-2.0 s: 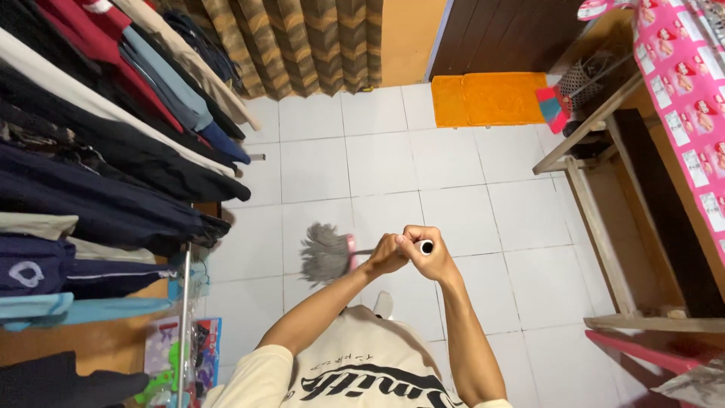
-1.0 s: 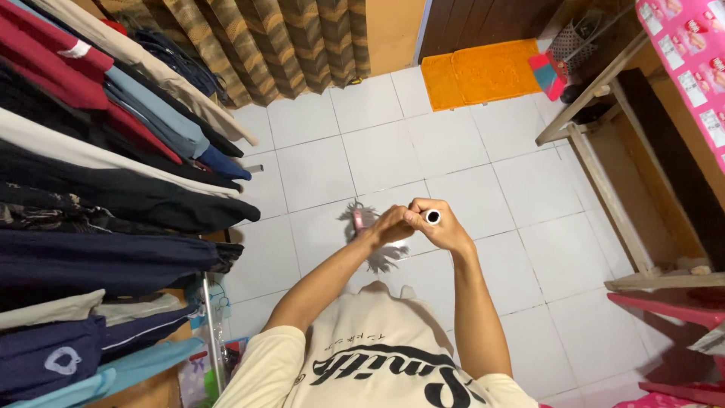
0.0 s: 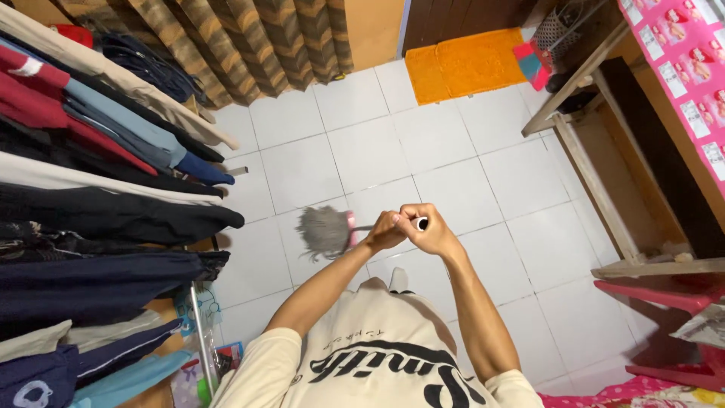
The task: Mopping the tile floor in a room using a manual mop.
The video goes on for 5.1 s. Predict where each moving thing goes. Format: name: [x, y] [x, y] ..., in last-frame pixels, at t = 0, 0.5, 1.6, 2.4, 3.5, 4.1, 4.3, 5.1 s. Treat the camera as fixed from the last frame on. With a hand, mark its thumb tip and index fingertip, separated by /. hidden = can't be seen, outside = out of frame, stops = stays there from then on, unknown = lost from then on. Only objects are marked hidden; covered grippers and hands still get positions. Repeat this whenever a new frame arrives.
grey string mop with pink clamp: [352, 229] [397, 218] [258, 220] [377, 177] [279, 156] [241, 158] [274, 161] [371, 139]
left hand: [415, 225]/[410, 225] [437, 226]/[430, 227] [326, 218]/[333, 220] [416, 186]/[412, 189] [338, 161]/[342, 162] [312, 165]/[316, 167] [345, 162]/[348, 166] [419, 153]/[418, 153]
right hand: [395, 217]/[411, 231] [407, 219]/[423, 230] [317, 206]/[327, 219] [395, 164]/[404, 176] [322, 133]/[332, 148] [300, 137]/[310, 153] [326, 131]/[336, 146] [389, 123]/[401, 137]

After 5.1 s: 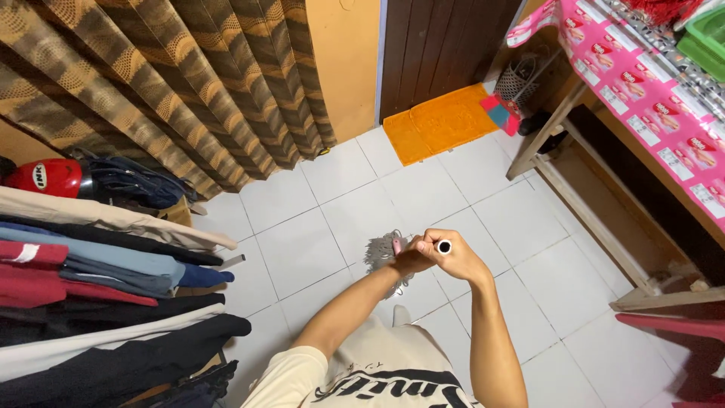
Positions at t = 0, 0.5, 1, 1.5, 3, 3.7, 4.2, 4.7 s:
grey string mop with pink clamp: [394, 249] [311, 282] [255, 293] [329, 268] [267, 248] [329, 215] [406, 176] [368, 174]
left hand: [443, 251]/[441, 248] [382, 275]/[385, 275] [332, 277]/[334, 279] [393, 252]/[393, 253] [338, 241]/[337, 244] [390, 208]/[393, 210] [445, 189]/[442, 190] [412, 191]/[409, 191]
right hand: [417, 243]/[432, 255] [377, 268]/[388, 278] [332, 262]/[340, 274] [392, 227]/[402, 241] [337, 218]/[341, 229] [385, 176]/[395, 191] [421, 158]/[428, 169] [389, 162]/[403, 174]

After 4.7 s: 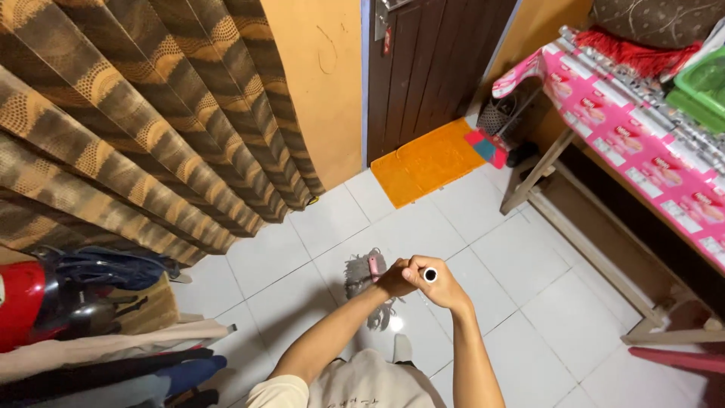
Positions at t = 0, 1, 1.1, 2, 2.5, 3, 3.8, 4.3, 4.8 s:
grey string mop with pink clamp: [375, 270] [250, 296] [262, 291] [362, 234] [276, 252] [245, 252] [379, 189] [348, 238] [301, 320]
left hand: [422, 276]/[419, 276] [326, 281]/[330, 283] [335, 275]/[340, 276] [414, 242]/[411, 242] [337, 247]/[336, 250] [315, 244]/[322, 246] [418, 201]/[414, 203] [405, 242]/[402, 242] [376, 296]/[377, 296]
right hand: [403, 272]/[418, 282] [308, 265]/[319, 279] [319, 257]/[330, 270] [391, 223]/[402, 233] [319, 224]/[327, 236] [304, 223]/[313, 234] [401, 177]/[413, 187] [402, 224]/[411, 235] [380, 283]/[387, 294]

